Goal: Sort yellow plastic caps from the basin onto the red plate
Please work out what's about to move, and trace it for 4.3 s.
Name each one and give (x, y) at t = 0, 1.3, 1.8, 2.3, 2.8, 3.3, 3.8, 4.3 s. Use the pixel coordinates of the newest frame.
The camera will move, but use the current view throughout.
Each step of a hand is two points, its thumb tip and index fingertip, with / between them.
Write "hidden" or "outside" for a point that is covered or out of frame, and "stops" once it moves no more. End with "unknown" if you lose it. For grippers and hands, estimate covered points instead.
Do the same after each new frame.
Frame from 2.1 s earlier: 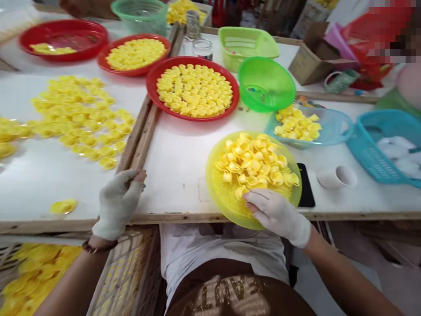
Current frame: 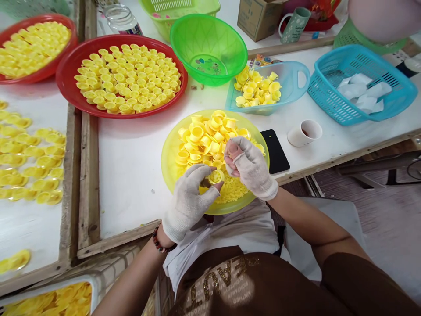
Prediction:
yellow plastic cap: (216, 177) (193, 185) (141, 191) (21, 268) (39, 260) stops
left hand: (220, 183)/(217, 174) (199, 189)/(195, 180) (150, 189)/(143, 177) (58, 238)/(35, 256) (198, 159)/(189, 159) (198, 162)/(196, 157) (217, 184)/(213, 173) (216, 188)/(216, 169)
right hand: (229, 144)/(229, 156) (223, 188)/(205, 187) (233, 189)/(223, 186) (216, 190)/(217, 191) (203, 191)/(212, 194) (222, 144)/(225, 158) (223, 135)/(221, 153) (235, 134)/(229, 149)

